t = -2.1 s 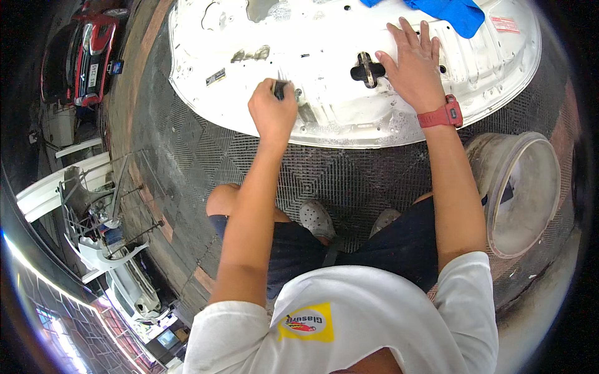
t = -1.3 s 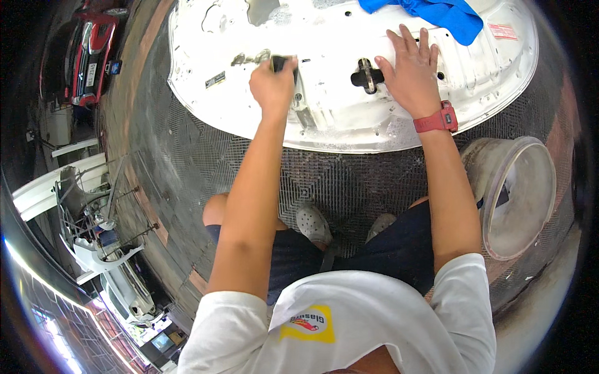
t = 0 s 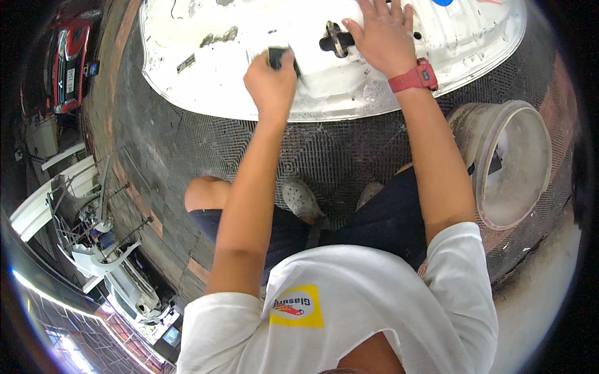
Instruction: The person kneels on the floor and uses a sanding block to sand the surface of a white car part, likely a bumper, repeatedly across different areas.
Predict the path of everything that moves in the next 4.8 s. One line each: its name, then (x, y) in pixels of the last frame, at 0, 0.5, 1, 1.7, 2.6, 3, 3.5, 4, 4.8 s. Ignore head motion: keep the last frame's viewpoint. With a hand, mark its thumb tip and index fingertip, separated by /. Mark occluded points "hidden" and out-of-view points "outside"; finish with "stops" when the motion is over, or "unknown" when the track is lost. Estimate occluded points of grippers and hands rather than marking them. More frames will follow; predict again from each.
black sandpaper-wrapped yellowish sanding block: (280, 59) (298, 72) (264, 84) (242, 96) (310, 76) (319, 82) (325, 75) (312, 77) (315, 85)
left hand: (289, 54)/(282, 56) (308, 64)/(299, 61) (275, 83)/(268, 80) (244, 88)/(237, 85) (267, 93)/(242, 42) (274, 88)/(246, 35) (281, 85)/(250, 36) stops
right hand: (355, 28)/outside (364, 24)/outside (367, 24)/outside (350, 10)/outside (295, 79)/(290, 71) (301, 84)/(299, 80) (302, 77)/(310, 71) (291, 81)/(297, 75) (303, 89)/(297, 86)

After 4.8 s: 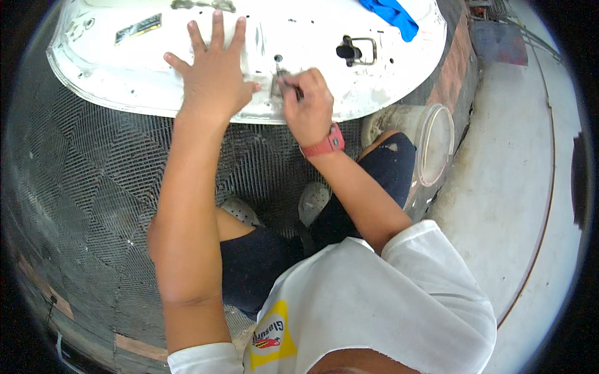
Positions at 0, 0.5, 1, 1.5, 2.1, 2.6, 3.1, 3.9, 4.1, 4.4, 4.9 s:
black sandpaper-wrapped yellowish sanding block: (291, 88) (274, 96) (454, 152) (384, 161) (384, 161) hidden hidden hidden hidden hidden hidden
flat black folded sandpaper pad: hidden hidden hidden (388, 115) (388, 117) (413, 119) (450, 123) (318, 80) (310, 77) (310, 82) (300, 75)
left hand: (248, 81)/(244, 20) (250, 72)/(229, 22) (246, 87)/(223, 28) (236, 88)/(207, 27) unknown
right hand: (290, 90)/(288, 86) (287, 100)/(284, 96) (457, 148)/(456, 143) (389, 135)/(392, 130) (393, 122)/(392, 117) (371, 127)/(371, 122) (459, 113)/(455, 105) (320, 79)/(321, 65) (328, 62)/(333, 54) (319, 73)/(322, 68) (314, 88)/(312, 84)

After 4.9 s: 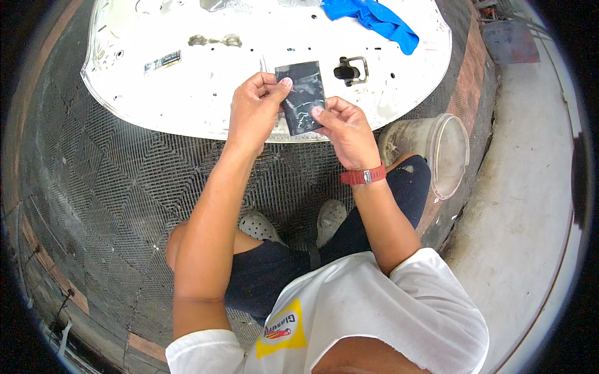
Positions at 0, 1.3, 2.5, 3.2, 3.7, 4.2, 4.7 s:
flat black folded sandpaper pad: (301, 97) (339, 68) (340, 59) (354, 50) (298, 104) (298, 118) (311, 52)
left hand: (289, 82)/(286, 84) (331, 68)/(329, 61) (327, 72)/(324, 65) (282, 91)/(257, 50) (239, 107)/(226, 63) (238, 107)/(215, 64) (238, 112)/(217, 67)
right hand: (314, 108)/(313, 105) (343, 59)/(340, 53) (348, 44)/(336, 47) (343, 59)/(341, 48) (310, 93)/(297, 95) (308, 110)/(298, 110) (313, 59)/(302, 59)

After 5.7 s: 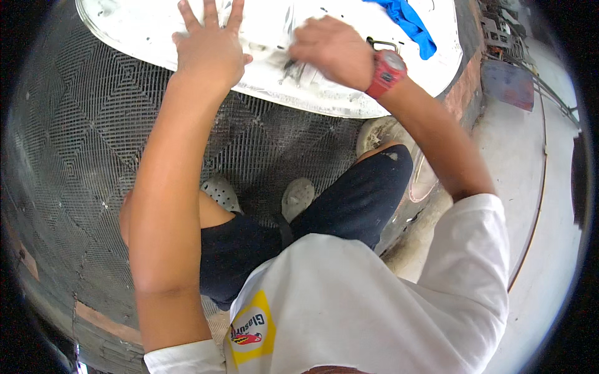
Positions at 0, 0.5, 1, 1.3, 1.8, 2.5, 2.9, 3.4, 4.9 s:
flat black folded sandpaper pad: (292, 62) (301, 79) (307, 57) (312, 55) (304, 64) (296, 36) (302, 3) (305, 7) (294, 47)
right hand: (306, 56)/(295, 52) (292, 69)/(301, 75) (299, 49)/(310, 58) (305, 48)/(315, 57) (295, 58)/(306, 65) (283, 31)/(298, 32) (287, 7)/(300, 10) (293, 13)/(305, 11) (286, 43)/(303, 44)

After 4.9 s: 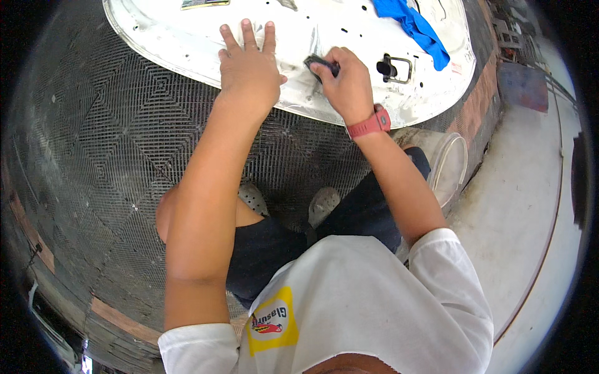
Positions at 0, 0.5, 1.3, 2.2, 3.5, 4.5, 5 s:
flat black folded sandpaper pad: (321, 67) (326, 81) (328, 83) hidden (303, 99) (324, 74) (325, 39)
left hand: (278, 73)/(268, 24) (278, 71)/(268, 22) (297, 54)/(287, 17) (312, 138)/(296, 104) (317, 91)/(303, 83) (333, 74)/(318, 71) (334, 45)/(319, 41)
right hand: (314, 64)/(329, 64) (321, 78)/(331, 83) (327, 80)/(336, 80) (392, 150)/(391, 148) (369, 93)/(356, 81) (381, 64)/(386, 53) (377, 63)/(385, 52)

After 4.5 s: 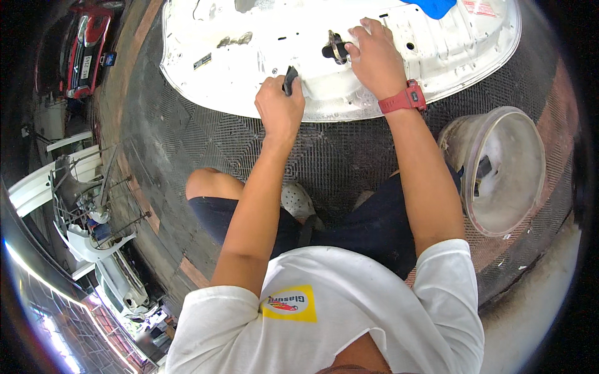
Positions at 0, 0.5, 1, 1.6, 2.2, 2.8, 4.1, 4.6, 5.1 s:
flat black folded sandpaper pad: (289, 80) (281, 51) (287, 67) (299, 99) (293, 93) (287, 107) (266, 116) (284, 109) (293, 117)
left hand: (297, 77)/(286, 79) (290, 52)/(279, 55) (297, 64)/(286, 67) (308, 95)/(297, 97) (303, 95)/(289, 95) (291, 106)/(286, 101) (268, 106)/(267, 101) (270, 107)/(256, 94) (277, 115)/(272, 109)
right hand: (350, 45)/(353, 31) (346, 47)/(351, 31) (345, 49)/(350, 31) (343, 48)/(349, 28) (345, 48)/(350, 28) (350, 39)/(350, 30) (322, 57)/(324, 40) (283, 103)/(286, 93) (284, 114)/(285, 104)

